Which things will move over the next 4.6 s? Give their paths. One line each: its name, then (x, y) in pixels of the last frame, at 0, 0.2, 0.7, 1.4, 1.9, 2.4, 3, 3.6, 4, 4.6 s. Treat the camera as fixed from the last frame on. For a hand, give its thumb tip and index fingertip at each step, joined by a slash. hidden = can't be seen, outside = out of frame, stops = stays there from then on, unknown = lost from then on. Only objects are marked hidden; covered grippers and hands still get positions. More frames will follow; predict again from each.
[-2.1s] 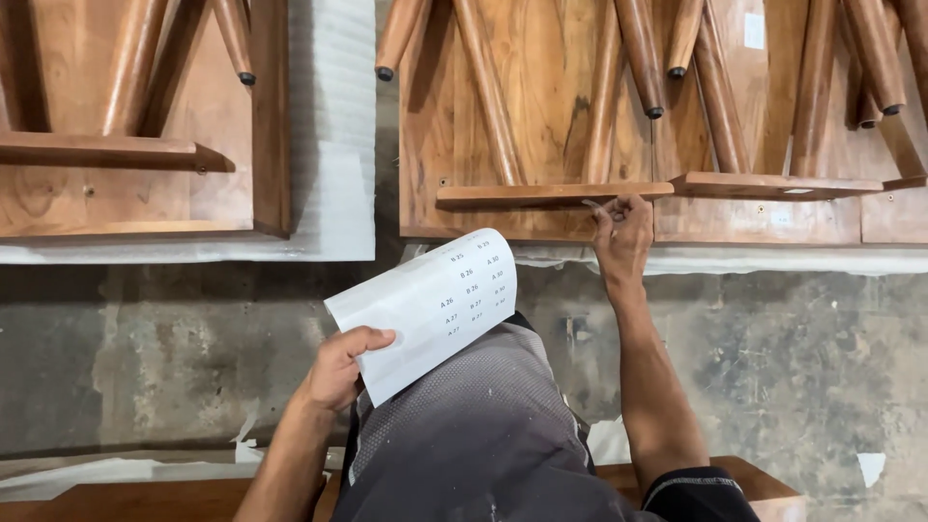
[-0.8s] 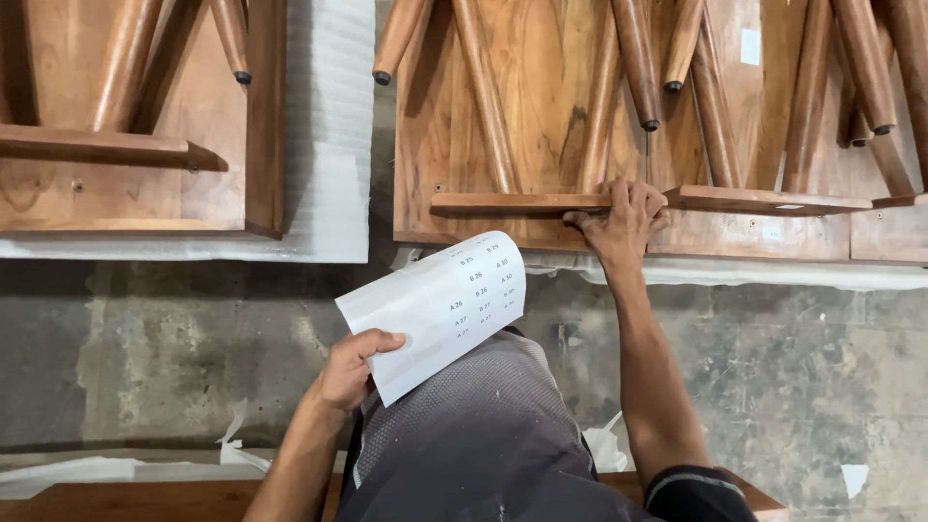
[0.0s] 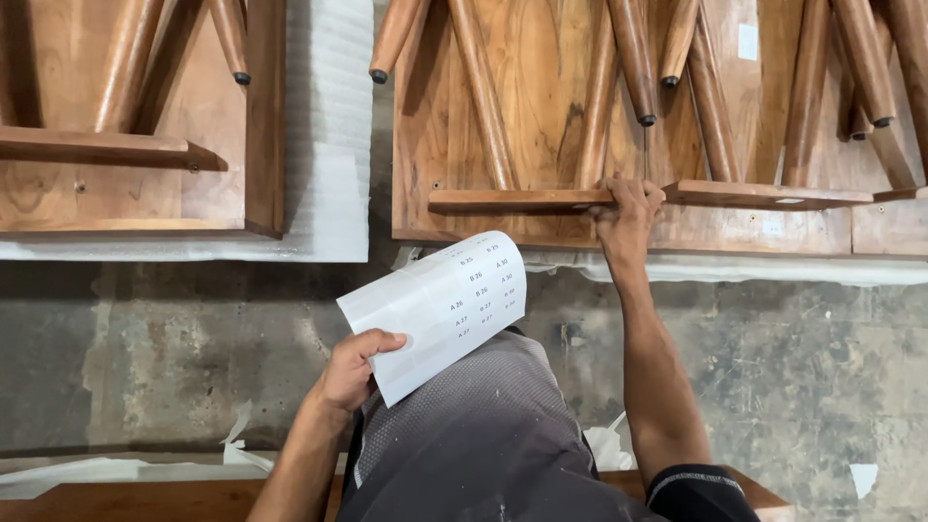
white sheet of printed labels: (438, 313) (441, 311) (449, 312) (439, 318) (431, 312) (428, 311) (422, 311) (368, 305) (285, 290) (149, 307)
small white label sticker: hidden hidden hidden hidden (566, 239) (553, 223) (560, 221) stops
left hand: (394, 337)/(415, 333) (395, 334)/(417, 333) (385, 344)/(436, 301) (409, 346)/(447, 331) (390, 339)/(420, 335) (387, 342)/(417, 332) (371, 338)/(402, 336) (310, 344)/(338, 334) (273, 346)/(310, 298) (107, 325)/(158, 315)
right hand: (590, 214)/(600, 188) (596, 228)/(619, 189) (502, 305)/(507, 254) (469, 310)/(466, 288) (578, 237)/(579, 234) (555, 223)/(561, 221) (551, 260)/(546, 227) (472, 290)/(460, 269) (318, 300)/(293, 269) (188, 290)/(178, 273)

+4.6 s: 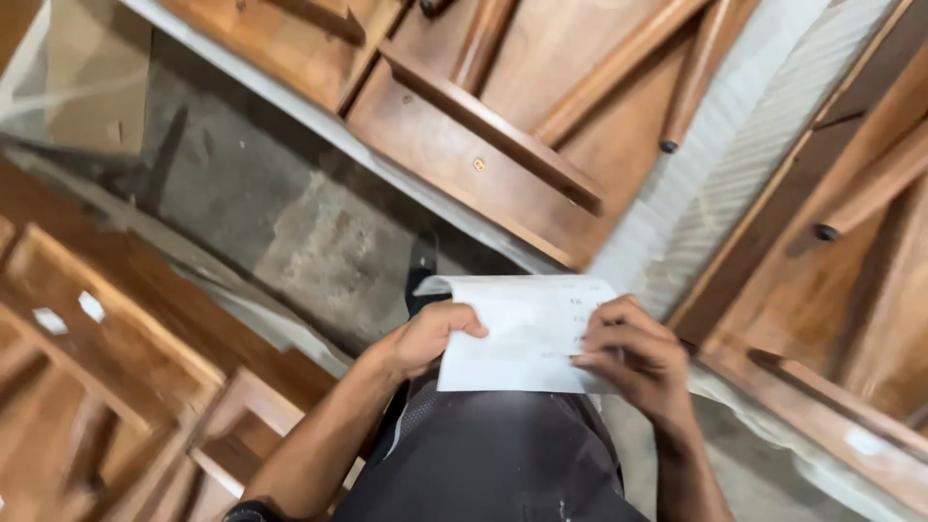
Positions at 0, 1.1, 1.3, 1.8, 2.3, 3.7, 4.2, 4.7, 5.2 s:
white sheet of printed labels: (522, 334) (271, 173) (285, 177) (296, 179) (312, 173) (316, 160) (297, 135) (300, 144) (301, 149)
left hand: (475, 321)/(502, 327) (180, 170)/(244, 166) (195, 172)/(254, 179) (204, 169)/(262, 178) (229, 171)/(283, 171) (251, 166)/(288, 168) (231, 133)/(272, 134) (239, 148)/(274, 150) (236, 155)/(274, 155)
right hand: (575, 352)/(583, 338) (504, 189)/(518, 174) (511, 220)/(508, 175) (507, 219)/(517, 174) (516, 235)/(524, 199) (515, 176)/(522, 170) (511, 157)/(520, 160) (520, 153)/(531, 174) (510, 150)/(543, 152)

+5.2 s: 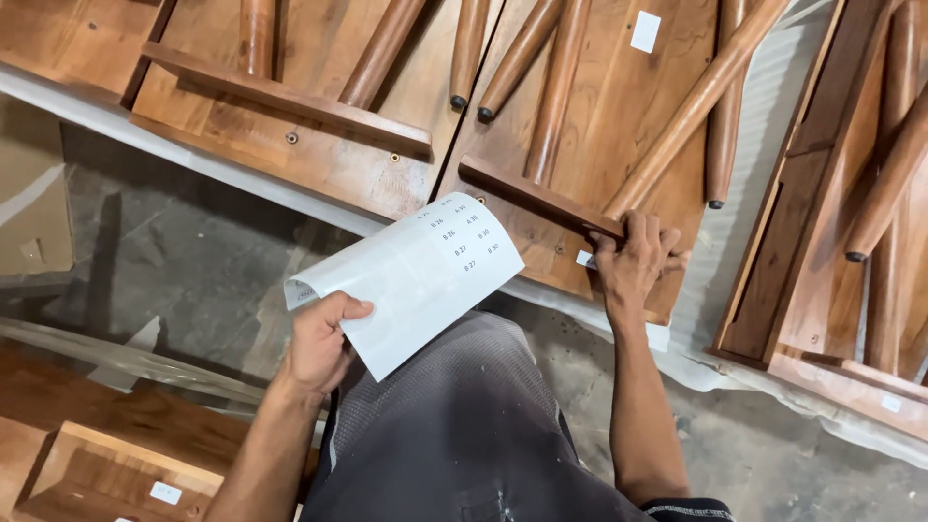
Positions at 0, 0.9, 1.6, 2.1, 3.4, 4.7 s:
white sheet of printed labels: (418, 281) (424, 286) (415, 286) (320, 259) (225, 216) (22, 115)
left hand: (359, 305)/(386, 292) (370, 316)/(393, 307) (362, 323)/(393, 300) (282, 363)/(317, 318) (173, 280)/(205, 241) outside
right hand: (584, 232)/(617, 229) (577, 232)/(623, 229) (605, 252)/(613, 226) (377, 233)/(389, 162) (321, 168)/(317, 120) (150, 147)/(173, 121)

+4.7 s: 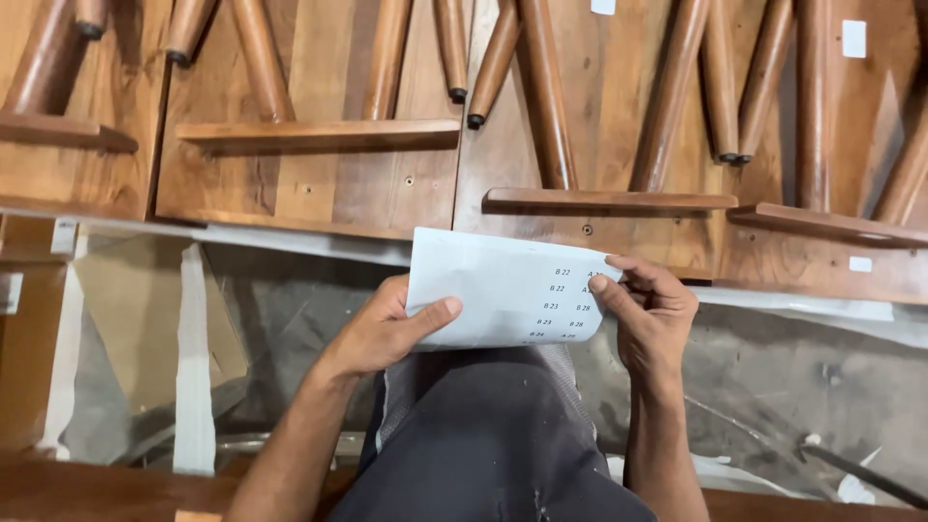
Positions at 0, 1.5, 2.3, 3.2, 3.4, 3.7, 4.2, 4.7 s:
white sheet of printed labels: (508, 290) (424, 263) (449, 262) (543, 277) (555, 286) (541, 290) (385, 306) (438, 284)
small white label sticker: hidden hidden hidden hidden hidden (645, 280) (644, 209) (643, 211)
left hand: (453, 307)/(476, 297) (374, 274)/(390, 260) (395, 262)/(418, 247) (495, 281)/(516, 272) (512, 289)/(529, 283) (507, 287)/(518, 280) (482, 310)/(512, 283) (489, 339)/(529, 322)
right hand: (597, 285)/(612, 259) (622, 281)/(622, 236) (635, 282)/(643, 239) (631, 307)/(646, 274) (631, 308)/(644, 285) (636, 286)/(648, 271) (647, 214)/(658, 212) (642, 213)/(672, 210)

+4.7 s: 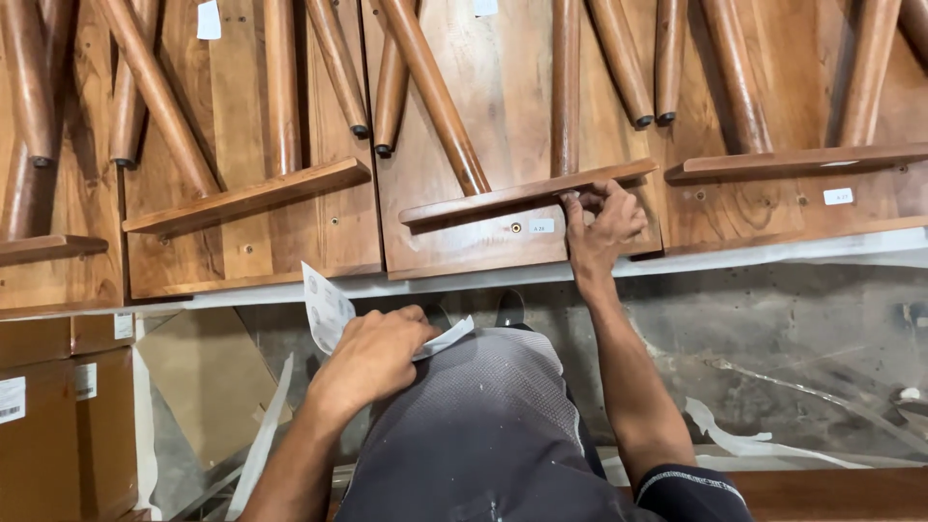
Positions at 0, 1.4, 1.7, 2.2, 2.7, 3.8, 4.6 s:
white sheet of printed labels: (336, 316) (318, 351) (317, 356) (320, 359) (326, 360) (339, 398) (217, 328)
left hand: (398, 359)/(442, 334) (400, 368)/(437, 343) (402, 368)/(440, 343) (401, 370)/(439, 343) (406, 367)/(445, 341) (412, 392)/(442, 359) (162, 359)/(182, 327)
right hand: (566, 197)/(595, 188) (542, 198)/(582, 177) (539, 200)/(574, 178) (545, 200)/(577, 177) (570, 192)/(573, 171) (593, 215)/(584, 180) (300, 304)/(285, 273)

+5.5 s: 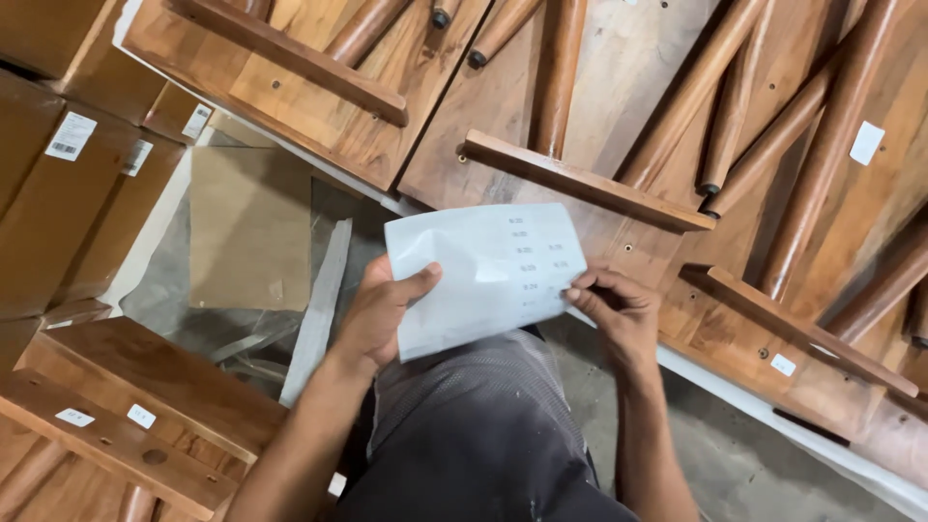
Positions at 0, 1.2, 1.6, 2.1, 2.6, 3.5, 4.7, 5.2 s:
white sheet of printed labels: (486, 276) (166, 8) outside (276, 68) (352, 108) (474, 199) hidden (605, 35)
left hand: (436, 264)/(447, 242) (101, 10)/outside outside (215, 53)/(248, 45) (286, 93)/(323, 86) (429, 157)/(456, 153) (500, 49)/(540, 2) (622, 154)/(604, 146)
right hand: (570, 293)/(575, 279) (556, 292)/(575, 243) (548, 282)/(563, 246) (544, 268)/(562, 233) (549, 278)/(568, 236) (536, 281)/(563, 247) (603, 261)/(617, 255) (623, 228)/(629, 226)

